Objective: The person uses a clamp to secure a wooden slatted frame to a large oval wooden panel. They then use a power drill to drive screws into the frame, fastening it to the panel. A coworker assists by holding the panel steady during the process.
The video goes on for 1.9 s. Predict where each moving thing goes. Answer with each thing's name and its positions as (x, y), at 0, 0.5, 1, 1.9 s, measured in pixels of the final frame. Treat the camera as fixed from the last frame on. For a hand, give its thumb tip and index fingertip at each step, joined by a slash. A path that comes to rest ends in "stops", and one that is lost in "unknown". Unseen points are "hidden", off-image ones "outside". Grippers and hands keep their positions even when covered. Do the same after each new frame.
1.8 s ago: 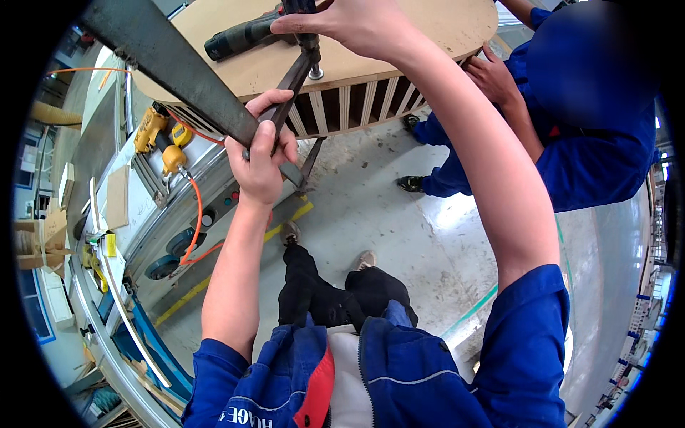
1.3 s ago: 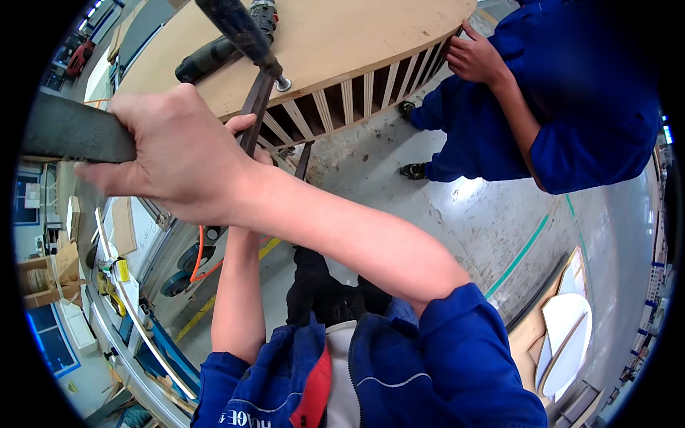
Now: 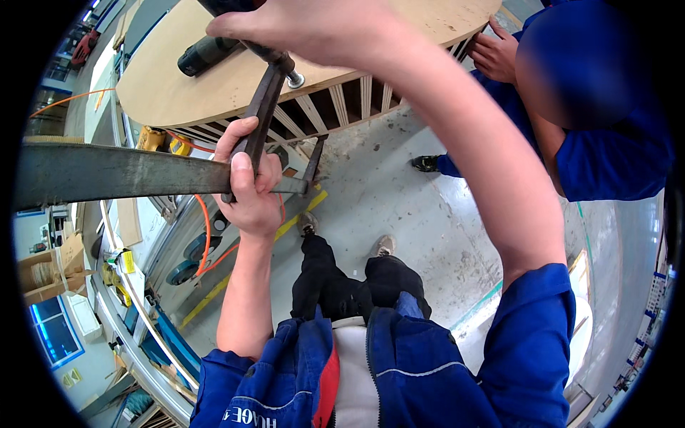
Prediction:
left hand: (238, 154)/(251, 118) (236, 154)/(250, 116) (225, 158)/(245, 112) (253, 167)/(227, 104)
right hand: (177, 75)/(201, 11) (152, 53)/(177, 78) (341, 50)/(346, 50) (307, 103)/(317, 88)

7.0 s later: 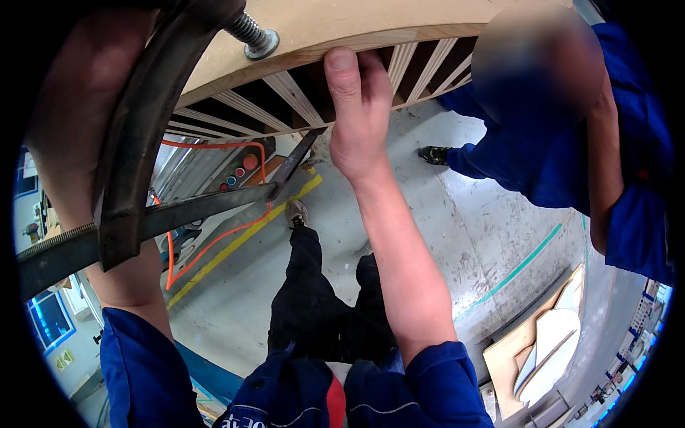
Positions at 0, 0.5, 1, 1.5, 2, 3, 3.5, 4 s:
large steel bar clamp with blue handle: hidden hidden (130, 229) (108, 227) (114, 222) (119, 224) hidden hidden
right hand: (325, 51)/(320, 21) (316, 60)/(317, 31) (317, 70)/(320, 42) (309, 69)/(317, 33) (325, 58)/(327, 29) (299, 70)/(324, 31) (300, 69)/(317, 32) (300, 64)/(319, 29)

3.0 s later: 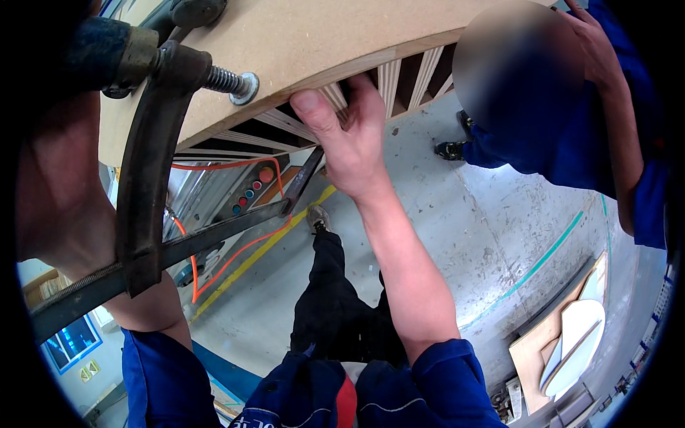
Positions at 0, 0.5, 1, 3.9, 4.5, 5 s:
large steel bar clamp with blue handle: (141, 262) hidden hidden hidden hidden (124, 223)
plywood slat: (335, 100) (338, 97) (339, 96) (341, 96) (319, 104) (332, 103)
right hand: (282, 107)/(308, 53) (286, 101)/(304, 54) (284, 97)/(305, 51) (310, 98)/(325, 59) (343, 126)/(345, 125) (338, 127)/(361, 113)

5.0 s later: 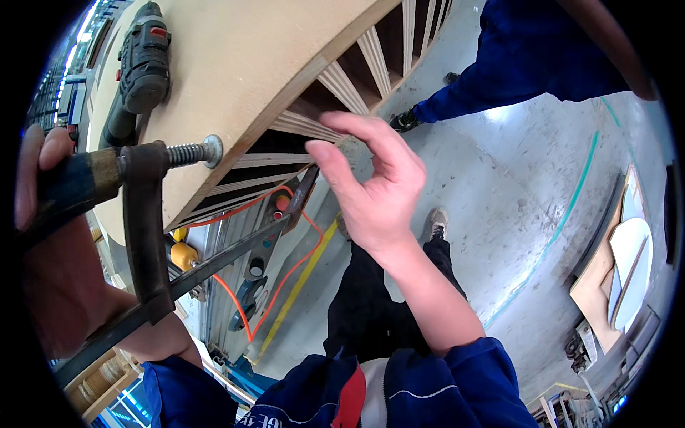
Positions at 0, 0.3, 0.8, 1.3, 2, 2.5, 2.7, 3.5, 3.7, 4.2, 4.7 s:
large steel bar clamp with blue handle: (155, 297) (151, 302) (151, 304) (156, 309) (159, 302) (159, 302) (158, 311) (170, 302) stops
black and grey cordless drill: (141, 70) (141, 70) (141, 70) (141, 70) (141, 70) (141, 70) (141, 70) (141, 70) (141, 70) (122, 96) (77, 387)
right hand: (316, 147)/(333, 125) (280, 133)/(290, 109) (192, 307)/(164, 270) (190, 276)/(152, 241) (186, 275)/(141, 248) (187, 277)/(157, 249) (206, 262)/(194, 224) (295, 104)/(297, 102) (314, 104)/(317, 92) (416, 89)/(400, 75) (502, 244)/(456, 104)

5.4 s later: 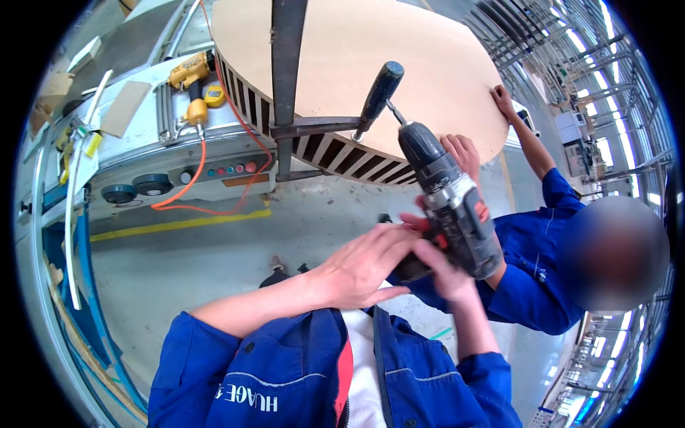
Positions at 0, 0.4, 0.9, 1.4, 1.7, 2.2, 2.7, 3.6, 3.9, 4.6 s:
large steel bar clamp with blue handle: (285, 132) (285, 132) (285, 132) (285, 132) (285, 132) (285, 132) (285, 132) (300, 122) stops
black and grey cordless drill: (449, 209) (474, 171) (453, 134) (448, 127) (446, 119) (444, 118) (433, 110) (431, 110) (432, 113) (445, 117)
left hand: (398, 284)/(411, 241) (422, 155)/(442, 162) (403, 127)/(426, 123) (401, 127)/(420, 124) (398, 124)/(418, 119) (397, 123)/(418, 118) (325, 185)/(324, 182) (289, 82)/(289, 103) (289, 82)/(292, 103) (315, 87)/(310, 83)
right hand: (404, 246)/(406, 210) (475, 214)/(472, 184) (462, 165)/(449, 144) (456, 159)/(444, 140) (455, 150)/(447, 137) (452, 147)/(445, 134) (448, 142)/(435, 128) (457, 134)/(442, 126) (455, 138)/(442, 126) (458, 135)/(442, 120)

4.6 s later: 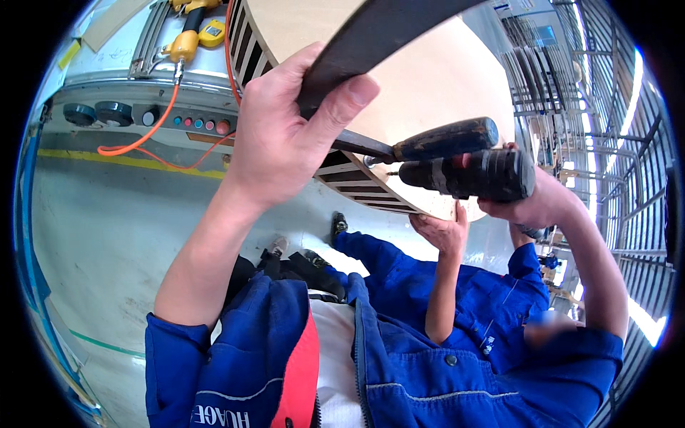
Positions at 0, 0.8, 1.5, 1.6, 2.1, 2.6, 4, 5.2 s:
large steel bar clamp with blue handle: (316, 123) (347, 109) (339, 116) (333, 119) (430, 220) stops
black and grey cordless drill: (476, 177) (490, 188) (486, 171) (481, 167) (474, 167) (481, 176) (533, 214) (535, 215)
left hand: (376, 92)/(361, 74) (384, 107)/(370, 65) (388, 96)/(364, 58) (384, 98)/(361, 64) (459, 153)/(514, 30) (462, 172)/(479, 132) (483, 166)/(503, 143) (500, 181)/(520, 162)
right hand: (487, 210)/(476, 183) (512, 223)/(511, 198) (495, 201)/(489, 181) (493, 199)/(488, 180) (465, 242)/(436, 199) (479, 208)/(469, 184) (475, 198)/(466, 192) (474, 203)/(463, 196)

